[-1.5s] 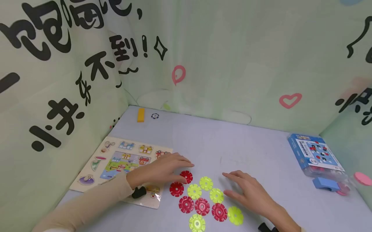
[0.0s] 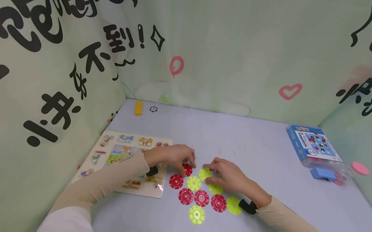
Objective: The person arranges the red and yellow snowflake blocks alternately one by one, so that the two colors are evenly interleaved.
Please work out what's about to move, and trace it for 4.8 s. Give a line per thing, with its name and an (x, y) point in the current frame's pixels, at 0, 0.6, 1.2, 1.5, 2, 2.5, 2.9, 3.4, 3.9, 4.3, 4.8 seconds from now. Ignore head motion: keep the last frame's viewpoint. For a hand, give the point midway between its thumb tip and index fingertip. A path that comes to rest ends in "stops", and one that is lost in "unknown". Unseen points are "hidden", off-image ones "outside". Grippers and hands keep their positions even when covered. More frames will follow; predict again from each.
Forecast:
red snowflake block: (186, 170) (187, 166) (185, 167) (186, 159) (164, 130) stops
yellow snowflake block: (205, 175) (206, 174) (206, 175) (206, 174) (205, 175) (206, 176) (205, 176) (191, 144) (174, 134) stops
left hand: (197, 171) (195, 170) (193, 171) (193, 161) (173, 132) (171, 132) (171, 133) (171, 132) (171, 131) stops
right hand: (209, 174) (209, 175) (209, 175) (208, 174) (206, 175) (206, 176) (206, 177) (193, 145) (179, 132) (179, 133) (187, 147)

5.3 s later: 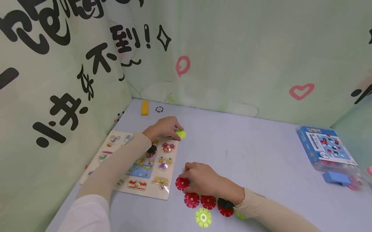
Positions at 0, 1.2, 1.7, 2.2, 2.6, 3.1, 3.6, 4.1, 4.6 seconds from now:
red snowflake block: (183, 183) (183, 182) (194, 137) stops
yellow snowflake block: (200, 186) (200, 186) (200, 186) (200, 186) (200, 186) (200, 185) (201, 181) (202, 181) (206, 139)
left hand: (187, 135) (187, 135) (187, 135) (187, 135) (193, 136) (198, 137) stops
right hand: (186, 184) (183, 185) (196, 140) (194, 137) (200, 153) (202, 182) (203, 182) (204, 183) (208, 140)

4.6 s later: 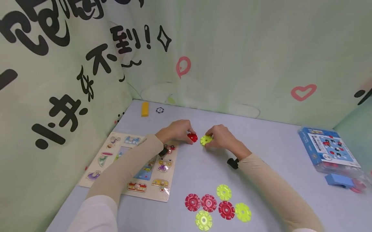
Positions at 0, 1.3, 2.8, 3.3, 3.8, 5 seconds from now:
red snowflake block: (209, 203) (207, 201) (218, 141) (216, 142) stops
left hand: (199, 138) (208, 141) (207, 141) (207, 140) (215, 142) (220, 143)
right hand: (209, 142) (211, 202) (220, 144) (218, 142) (224, 163) (225, 188)

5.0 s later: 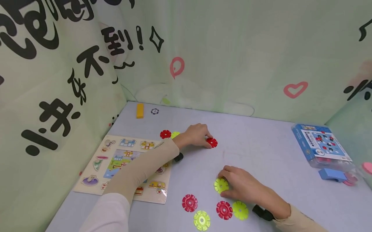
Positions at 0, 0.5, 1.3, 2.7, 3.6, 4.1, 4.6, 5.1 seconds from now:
yellow snowflake block: (221, 185) (218, 187) (223, 143) (224, 144) (224, 144) (224, 144) (224, 144) hidden
red snowflake block: (224, 210) (224, 210) (224, 210) (224, 214) (237, 147) stops
left hand: (216, 142) (216, 142) (216, 142) (227, 144) (227, 144) (227, 145) (234, 146) (239, 147)
right hand: (222, 187) (220, 188) (226, 144) (223, 217) (239, 147) (239, 149) (238, 208) (240, 210)

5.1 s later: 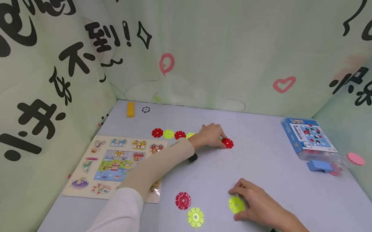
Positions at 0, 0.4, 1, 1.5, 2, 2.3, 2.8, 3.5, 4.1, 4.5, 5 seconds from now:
yellow snowflake block: (237, 205) (237, 207) (245, 162) (239, 144) stops
red snowflake block: (183, 200) (183, 200) (183, 200) (183, 200) (183, 200) (183, 200) (184, 204) (187, 198) (188, 201) (194, 197) (258, 155)
left hand: (231, 143) (230, 143) (230, 143) (230, 143) (233, 143) (240, 143) stops
right hand: (233, 205) (236, 209) (245, 162) (241, 144) (221, 166) (191, 202) (186, 202) (191, 199) (190, 201) (198, 199) (258, 156)

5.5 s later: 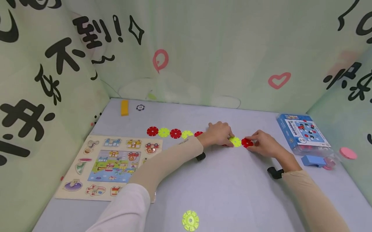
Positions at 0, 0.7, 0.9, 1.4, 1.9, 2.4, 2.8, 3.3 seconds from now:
yellow snowflake block: (190, 220) (190, 220) (191, 222) (193, 222) (203, 223) (263, 147) (260, 144) (260, 143)
left hand: (238, 141) (238, 142) (238, 141) (237, 141) (238, 141) (237, 141) (237, 141) (247, 143)
right hand: (250, 143) (198, 218) (195, 219) (194, 221) (202, 224) (261, 149) (259, 144) (260, 144)

